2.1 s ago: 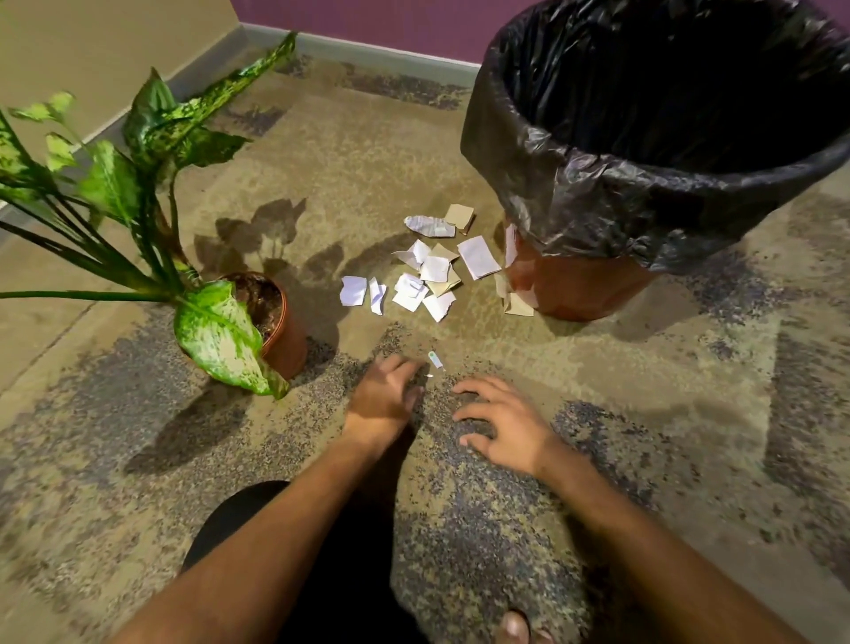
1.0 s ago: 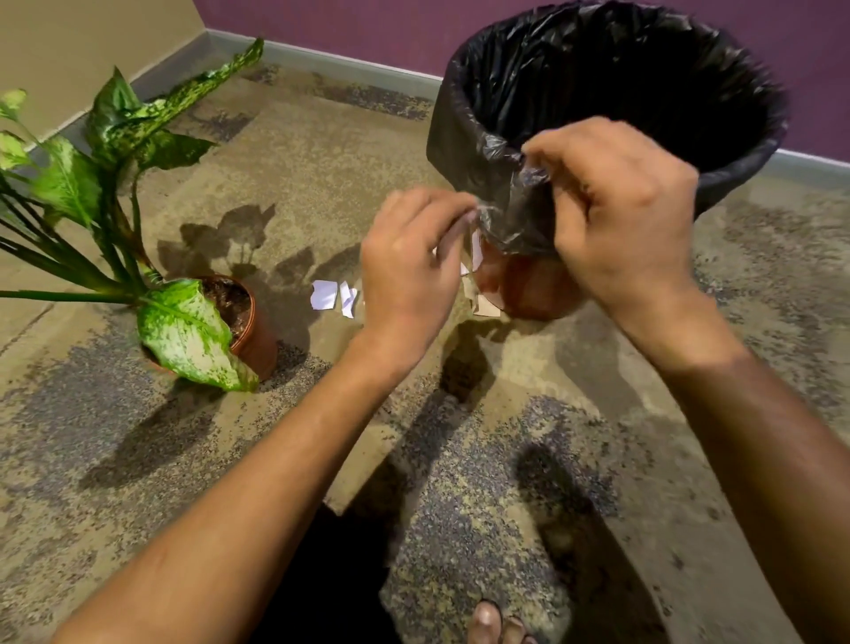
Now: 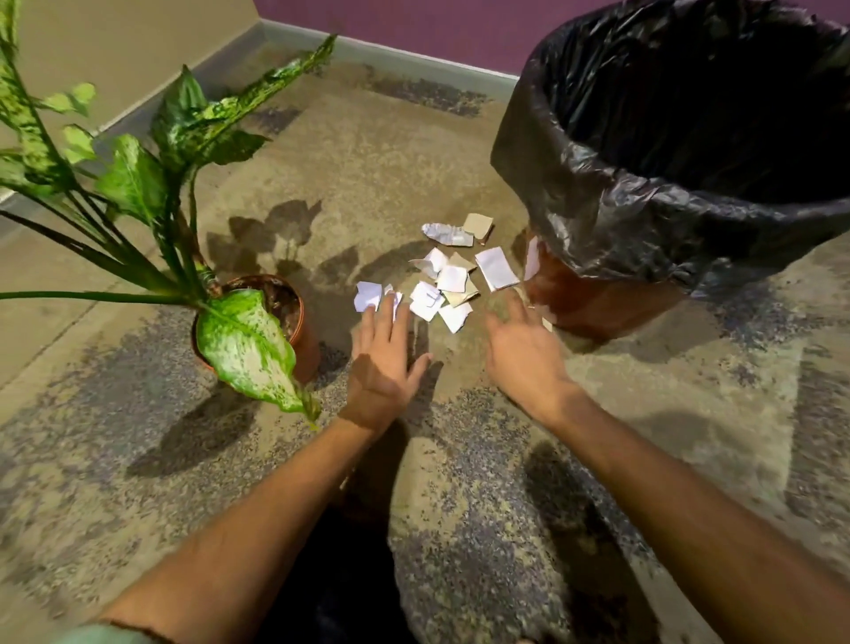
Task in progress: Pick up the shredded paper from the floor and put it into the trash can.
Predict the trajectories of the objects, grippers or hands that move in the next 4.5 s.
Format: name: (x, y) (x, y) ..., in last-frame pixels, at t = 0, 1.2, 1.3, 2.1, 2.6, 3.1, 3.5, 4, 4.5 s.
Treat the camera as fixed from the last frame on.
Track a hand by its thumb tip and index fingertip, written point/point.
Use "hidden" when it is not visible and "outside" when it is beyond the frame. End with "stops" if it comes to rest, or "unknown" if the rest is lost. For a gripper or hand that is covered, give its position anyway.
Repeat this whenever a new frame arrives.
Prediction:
bunch of white and cream paper scraps: (489, 272) (450, 302) (449, 305) (520, 415) (510, 410) (527, 437) (505, 440) (516, 428) (581, 318)
bunch of lavender paper scraps: (373, 296) (384, 284) (384, 277) (427, 380) (427, 380) (452, 412) (454, 426) (462, 429) (461, 420)
white rectangular paper piece: hidden hidden hidden hidden hidden (543, 401) (508, 394) stops
left hand: (428, 355)/(398, 304) (442, 341)/(383, 275) (445, 339)/(390, 270) (413, 350)/(421, 313) (420, 308)/(403, 274) (473, 422)/(466, 388) (456, 474)/(442, 380) (440, 435)/(444, 398) (435, 424)/(438, 397)
right hand: (506, 346)/(495, 315) (425, 275)/(438, 239) (424, 283)/(434, 251) (484, 364)/(484, 349) (440, 387)/(438, 338) (513, 444)/(511, 364) (523, 482)/(495, 390) (539, 435)/(520, 417) (620, 328)/(611, 318)

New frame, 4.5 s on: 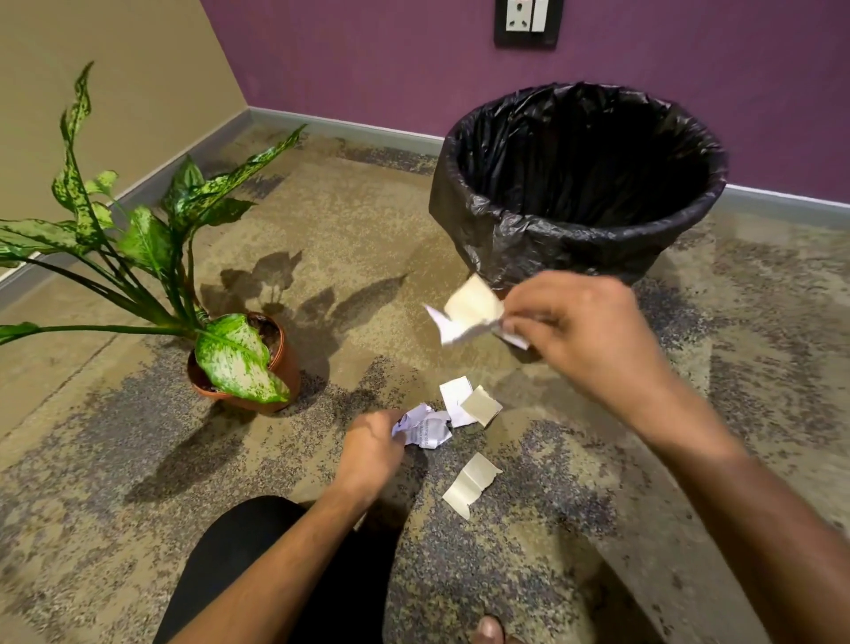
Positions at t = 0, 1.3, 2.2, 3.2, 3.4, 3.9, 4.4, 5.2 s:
bunch of lavender paper scraps: (424, 426) (530, 206) hidden hidden hidden hidden hidden hidden
folded beige paper scraps: (471, 485) (471, 485) (479, 439) (458, 421) (464, 406) (525, 197) hidden hidden
left hand: (399, 429)/(402, 406) (563, 150)/(535, 94) (444, 441)/(429, 395) (440, 419)/(446, 427) (450, 408)/(446, 408) (453, 410)/(436, 373) (464, 429)/(438, 374) (459, 421)/(453, 386)
right hand: (502, 319)/(498, 314) (569, 290)/(544, 259) (481, 445)/(470, 441) (453, 421)/(438, 396) (455, 399)/(449, 394) (546, 187)/(541, 172) (540, 229)/(539, 206) (477, 411)/(491, 386)

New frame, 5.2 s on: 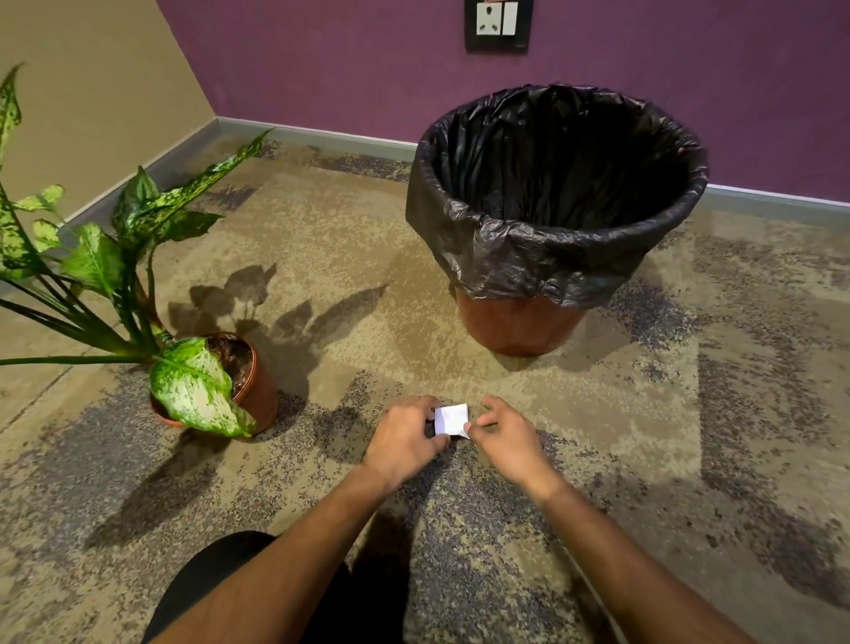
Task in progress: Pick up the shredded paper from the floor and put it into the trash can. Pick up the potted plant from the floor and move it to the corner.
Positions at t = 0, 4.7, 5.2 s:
right hand: (466, 425)/(479, 397) (249, 322)/(240, 327) (217, 404)/(253, 330)

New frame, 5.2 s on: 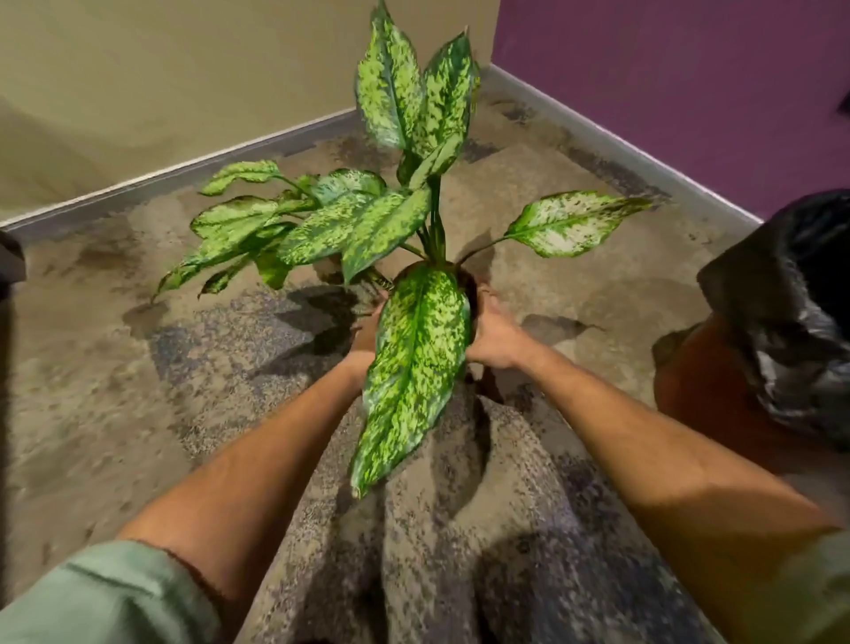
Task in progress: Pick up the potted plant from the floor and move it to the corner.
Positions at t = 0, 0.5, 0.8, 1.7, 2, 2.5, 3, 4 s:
potted plant with variegated leaves: (425, 285) (428, 289) (430, 298) (433, 297) (427, 298) (451, 27) hidden hidden
right hand: (432, 351)/(471, 295) (424, 346)/(468, 304) (431, 362)/(446, 328) (447, 370)/(464, 299) (430, 370)/(452, 296) (478, 175)/(507, 61) unknown

